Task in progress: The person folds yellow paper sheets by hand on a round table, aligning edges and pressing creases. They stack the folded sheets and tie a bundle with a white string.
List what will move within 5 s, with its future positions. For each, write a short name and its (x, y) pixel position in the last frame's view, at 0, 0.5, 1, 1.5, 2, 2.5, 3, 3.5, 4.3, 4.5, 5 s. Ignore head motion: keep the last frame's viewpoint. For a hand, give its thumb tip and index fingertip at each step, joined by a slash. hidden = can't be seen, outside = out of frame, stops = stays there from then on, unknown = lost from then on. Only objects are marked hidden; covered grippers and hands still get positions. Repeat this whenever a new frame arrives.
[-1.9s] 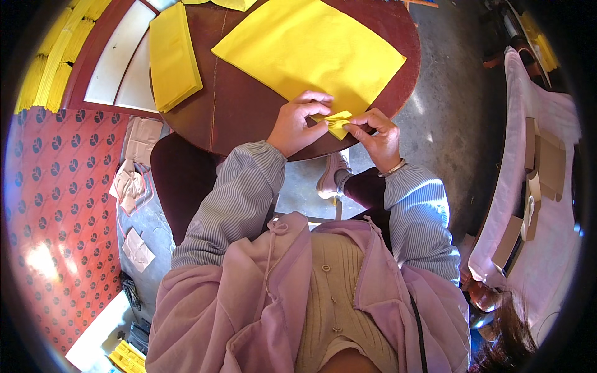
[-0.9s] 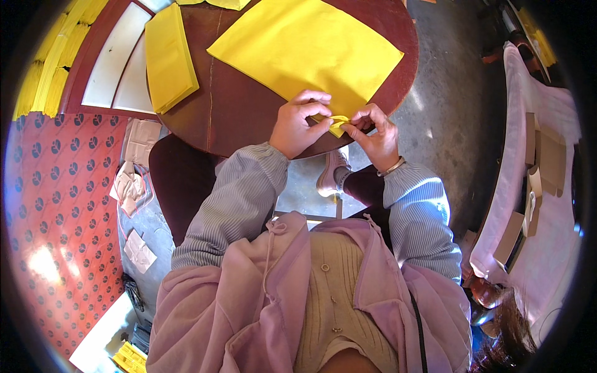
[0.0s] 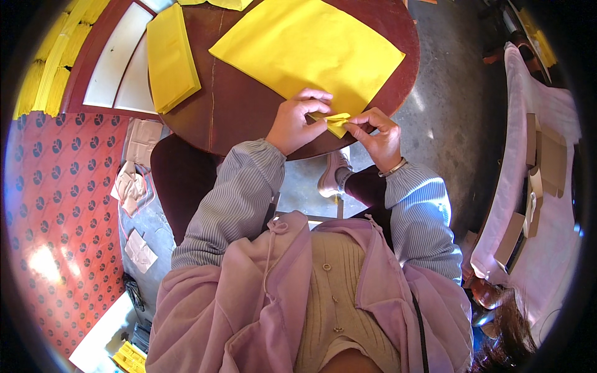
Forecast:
left hand: (325, 119)/(328, 112) (330, 121)/(327, 114) (335, 128)/(332, 122) (333, 128)/(330, 121) (330, 117)/(329, 111) (328, 118)/(327, 111) (331, 114)/(329, 109) (323, 121)/(327, 111) (330, 114)/(329, 109) (329, 115)/(329, 108) (333, 120)/(330, 112)
right hand: (348, 126)/(351, 121) (350, 128)/(357, 125) outside outside (349, 136)/(345, 125) (350, 127)/(350, 120) stops

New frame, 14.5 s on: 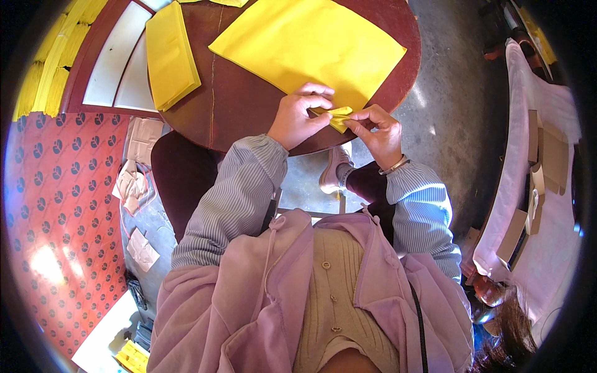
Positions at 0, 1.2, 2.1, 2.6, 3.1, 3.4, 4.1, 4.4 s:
stack of flat yellow paper sheets: (309, 48) (311, 48) (327, 51) stops
left hand: (328, 117)/(329, 109) (298, 70)/(299, 58) (244, 64)/(239, 40) (247, 62)/(233, 41) (246, 62)/(232, 41) (247, 62)/(230, 40) (253, 52)/(258, 35) (309, 66)/(280, 36)
right hand: (348, 123)/(351, 119) (353, 120)/(339, 105) (390, 101)/(389, 101) (382, 109)/(401, 91) (381, 112)/(404, 95) (378, 110)/(403, 92) (375, 104)/(396, 83) (377, 103)/(398, 82)

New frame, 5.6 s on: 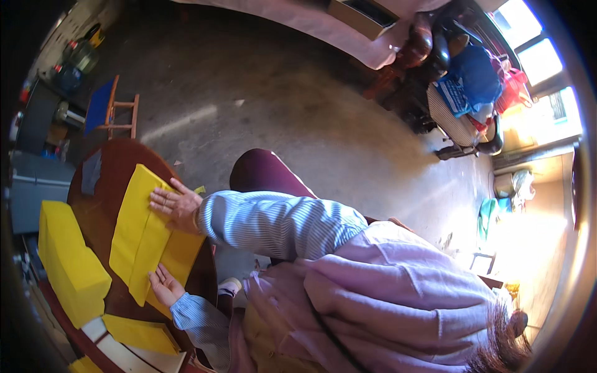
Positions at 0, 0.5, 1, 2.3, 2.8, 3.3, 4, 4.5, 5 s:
batch of yellow paper sheets: (154, 242) (171, 264) (175, 253) (170, 258) (155, 253) stops
left hand: (144, 272)/(147, 264) (150, 281)/(137, 255) (151, 259)/(143, 237) (176, 274)/(164, 257) (168, 306)/(139, 307) (160, 299)/(143, 307) (166, 300)/(140, 307) (163, 300)/(144, 311) (161, 301)/(139, 310)
right hand: (166, 229)/(152, 204) (141, 231)/(118, 188) (168, 207)/(157, 194) (196, 211)/(179, 214) (176, 187)/(172, 185) (175, 195)/(161, 181) (181, 201)/(171, 186) (182, 190)/(178, 179) (182, 192)/(171, 177)

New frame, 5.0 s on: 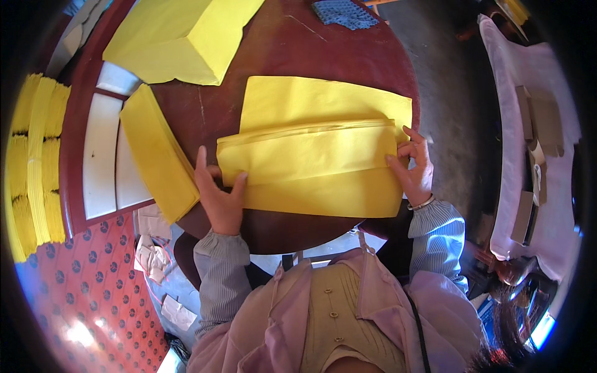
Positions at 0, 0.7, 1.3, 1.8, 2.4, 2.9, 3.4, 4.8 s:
batch of yellow paper sheets: (308, 152) (309, 144) (317, 138) (316, 140) (325, 151) (324, 155) stops
left hand: (239, 175)/(204, 149) (310, 154)/(279, 122) (276, 146)/(242, 121) (241, 143)/(235, 132) (307, 169)/(305, 159) (299, 176)/(291, 179) (296, 188)/(291, 186) (295, 182)/(299, 170)
right hand: (390, 159)/(402, 141) (336, 155)/(332, 126) (371, 137)/(375, 107) (381, 128)/(383, 112) (333, 162)/(330, 148) (337, 169)/(341, 163) (375, 169)/(380, 168) (387, 171)/(393, 171)

